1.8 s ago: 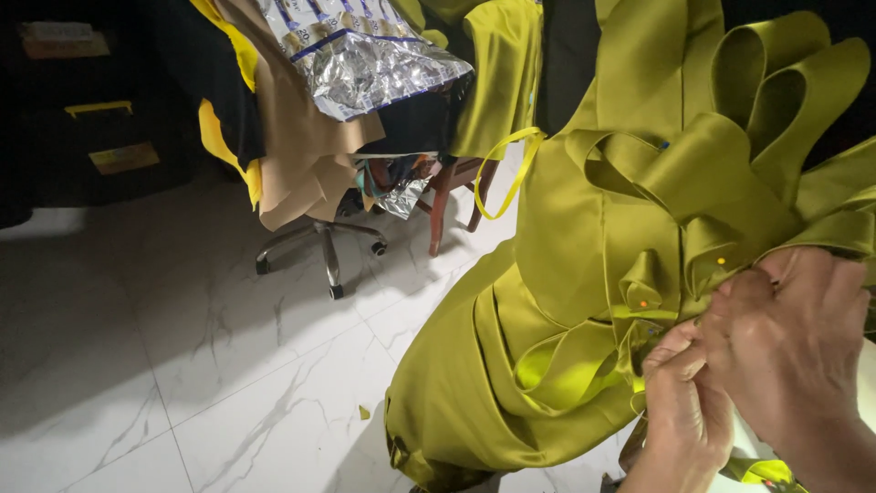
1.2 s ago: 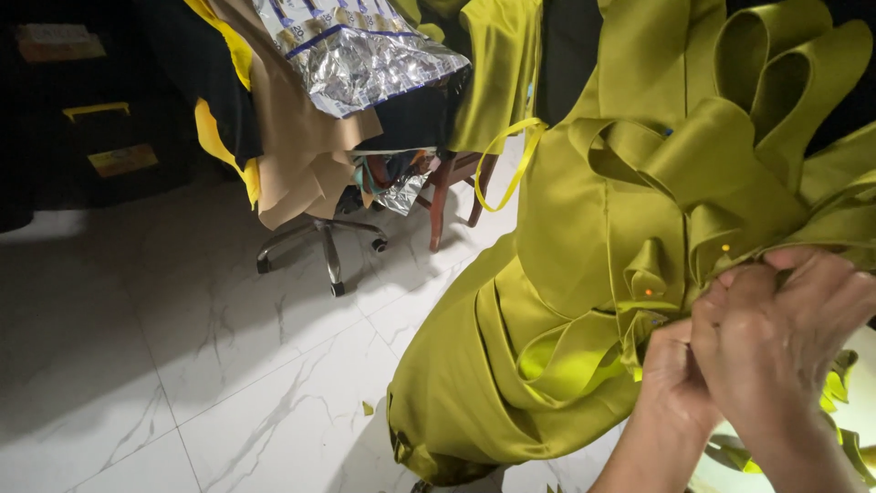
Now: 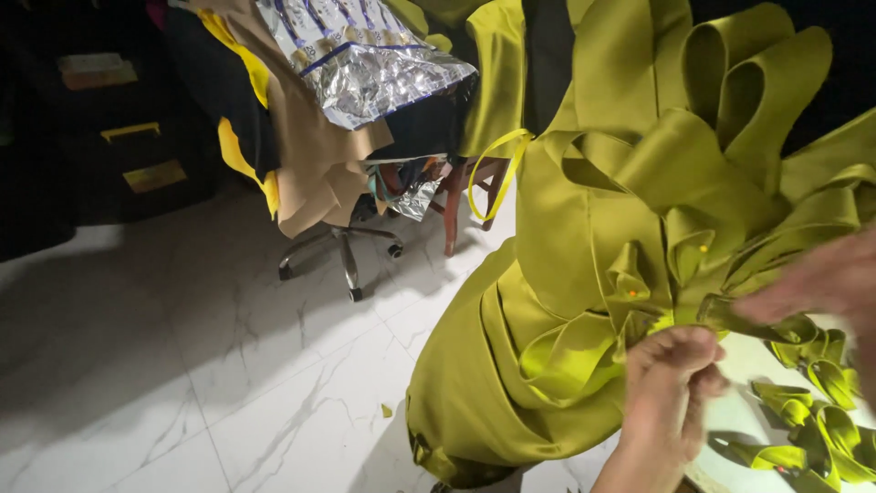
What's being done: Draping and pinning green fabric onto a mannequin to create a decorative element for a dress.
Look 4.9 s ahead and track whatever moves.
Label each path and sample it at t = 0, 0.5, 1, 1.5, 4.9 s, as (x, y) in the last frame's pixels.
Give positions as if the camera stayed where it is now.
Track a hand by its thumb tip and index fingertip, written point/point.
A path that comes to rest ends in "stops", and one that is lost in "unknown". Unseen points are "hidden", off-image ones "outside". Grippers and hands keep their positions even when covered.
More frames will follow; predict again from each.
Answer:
sewing needle with yellow-green thread: hidden hidden hidden (778, 307) (732, 292)
left hand: (712, 337)/(712, 344) (707, 346)/(704, 324) (743, 308)/(787, 285) (795, 251)/(808, 264) (761, 295)/(736, 276)

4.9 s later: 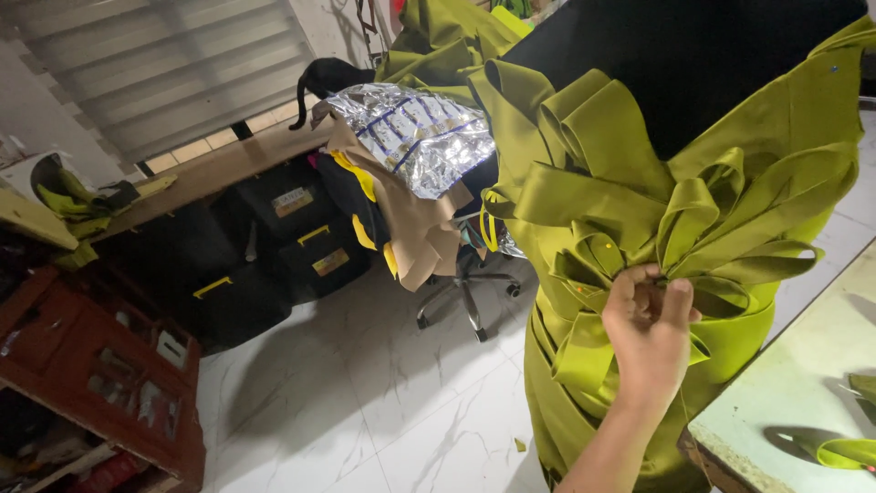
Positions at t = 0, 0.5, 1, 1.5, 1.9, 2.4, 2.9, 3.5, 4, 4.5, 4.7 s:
sewing needle with yellow-green thread: (662, 283) (669, 282) (661, 288) hidden hidden hidden (662, 322) (700, 364) hidden hidden hidden
left hand: (683, 283)/(669, 269) (676, 286)/(675, 275) (663, 300)/(660, 275) (669, 255)/(688, 242) (653, 263)/(703, 260) (666, 261)/(696, 252) (661, 263)/(668, 263) (646, 286)/(643, 284) (643, 304)/(636, 302) (666, 291)/(653, 285) (666, 298)/(653, 287)

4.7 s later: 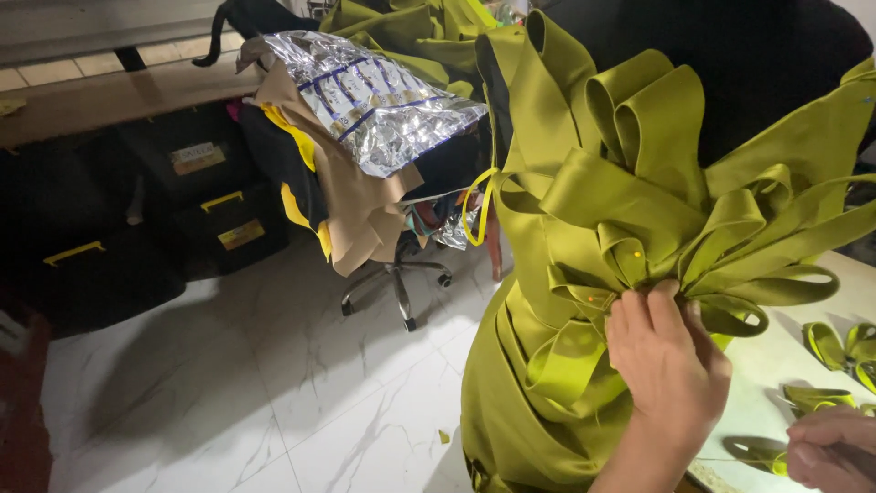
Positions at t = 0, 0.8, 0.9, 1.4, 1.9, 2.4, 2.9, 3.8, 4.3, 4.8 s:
sewing needle with yellow-green thread: hidden hidden hidden hidden hidden hidden (695, 320) (691, 313) (694, 305) (680, 301)
left hand: (687, 309)/(674, 296) (670, 323)/(665, 311) (673, 308)/(666, 306) (661, 320)/(669, 319) (658, 324)/(670, 309) (651, 337)/(667, 294) (647, 317)/(660, 290) (646, 325)/(658, 312) (641, 304)/(650, 302) (636, 305)/(646, 303)
right hand: (798, 448)/(796, 431) (739, 423)/(737, 405) (740, 420)/(739, 406) (766, 425)/(761, 408) (757, 429)/(752, 411) (751, 404)/(760, 387) (714, 314)/(710, 314) (708, 322)/(705, 313) (712, 322)/(704, 306) (699, 321)/(689, 305)

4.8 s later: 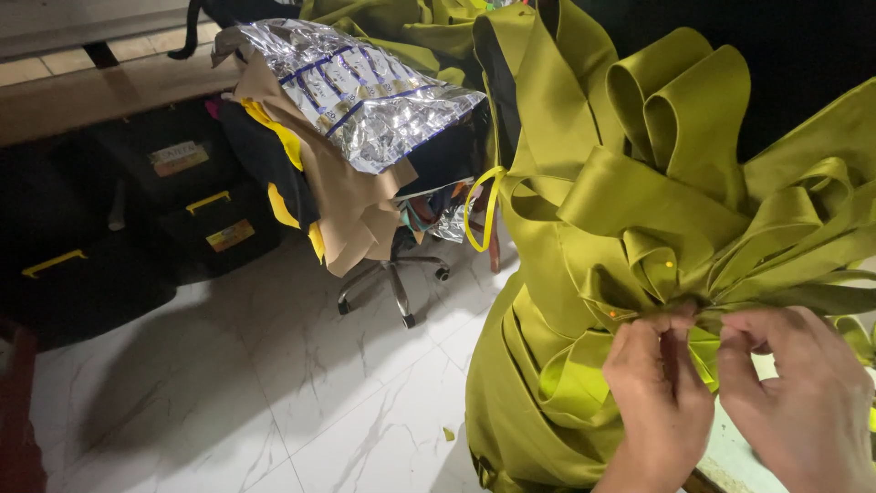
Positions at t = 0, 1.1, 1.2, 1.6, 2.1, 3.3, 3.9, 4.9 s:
left hand: (674, 330)/(689, 330) (680, 327)/(692, 332) (680, 328)/(690, 330) (674, 338)/(686, 329) (671, 354)/(688, 338) (676, 361)/(698, 343) (674, 365)/(698, 341) (691, 362)/(706, 340)
right hand: (740, 340)/(729, 322) (729, 332)/(727, 322) (728, 332)/(726, 324) (732, 321)/(726, 316) (734, 336)/(729, 330) (737, 332)/(727, 327) (732, 329)/(725, 322) (739, 322)/(732, 320)

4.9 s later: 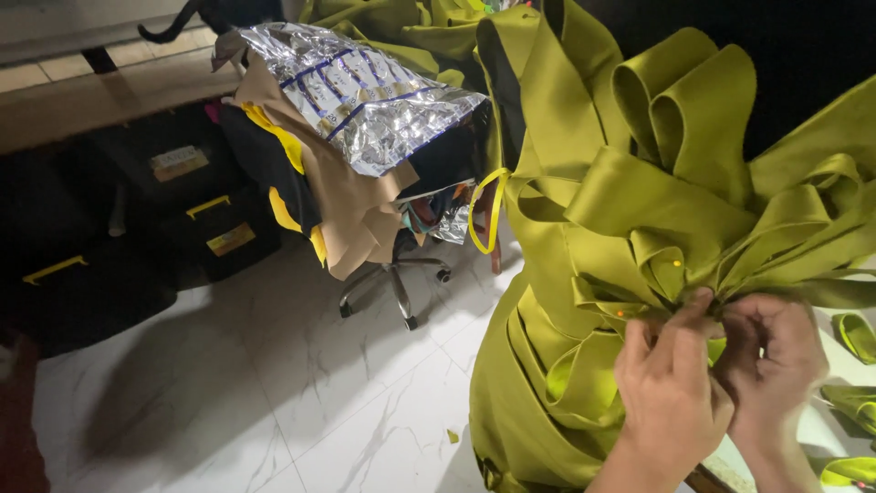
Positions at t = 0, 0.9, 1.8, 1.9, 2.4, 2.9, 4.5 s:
sewing needle with yellow-green thread: (720, 305) hidden hidden hidden hidden hidden (665, 331)
left hand: (694, 359)/(709, 337) (706, 297)/(713, 290) (711, 301)/(717, 303) (703, 305)/(716, 301) (687, 298)/(714, 297) (681, 301)/(710, 295) (651, 336)/(652, 350)
right hand: (741, 319)/(734, 317) (743, 314)/(731, 310) (743, 305)/(734, 309) (747, 308)/(733, 308) (743, 310)/(737, 303) (747, 330)/(731, 310) (835, 456)/(805, 473)

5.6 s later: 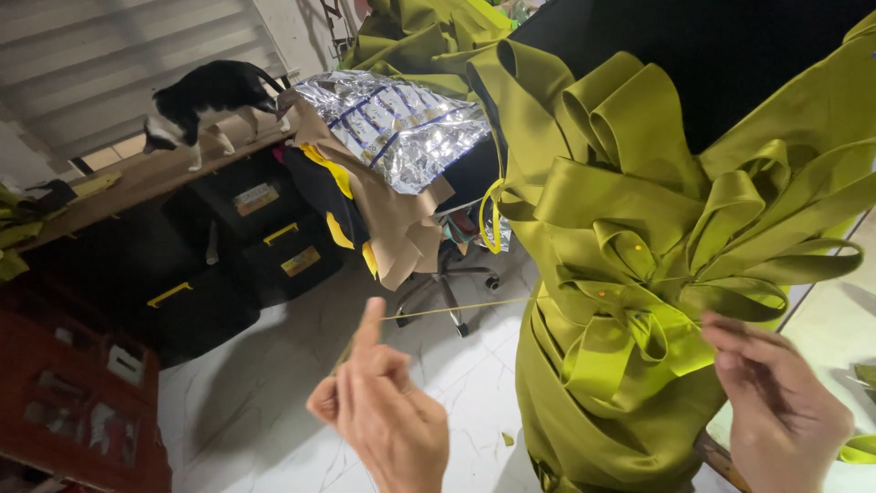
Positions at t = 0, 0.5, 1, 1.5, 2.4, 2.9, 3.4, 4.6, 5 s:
sewing needle with yellow-green thread: (390, 318) (381, 328) (390, 353) (368, 359) hidden hidden (708, 321) (688, 356) (707, 322)
left hand: (387, 364)/(408, 356) (362, 375)/(392, 385) (384, 400)/(409, 415) (341, 403)/(364, 410) (523, 393)/(528, 399) (660, 317)/(664, 300) (694, 334)/(689, 321) (689, 380)/(689, 324) (676, 354)/(685, 329)
right hand: (717, 359)/(708, 341) (691, 329)/(685, 302) (693, 324)/(682, 279) (704, 331)/(697, 289) (732, 299)/(696, 296) (751, 300)/(709, 299) (727, 339)/(724, 340) (718, 392)/(706, 375) (764, 324)/(757, 323)

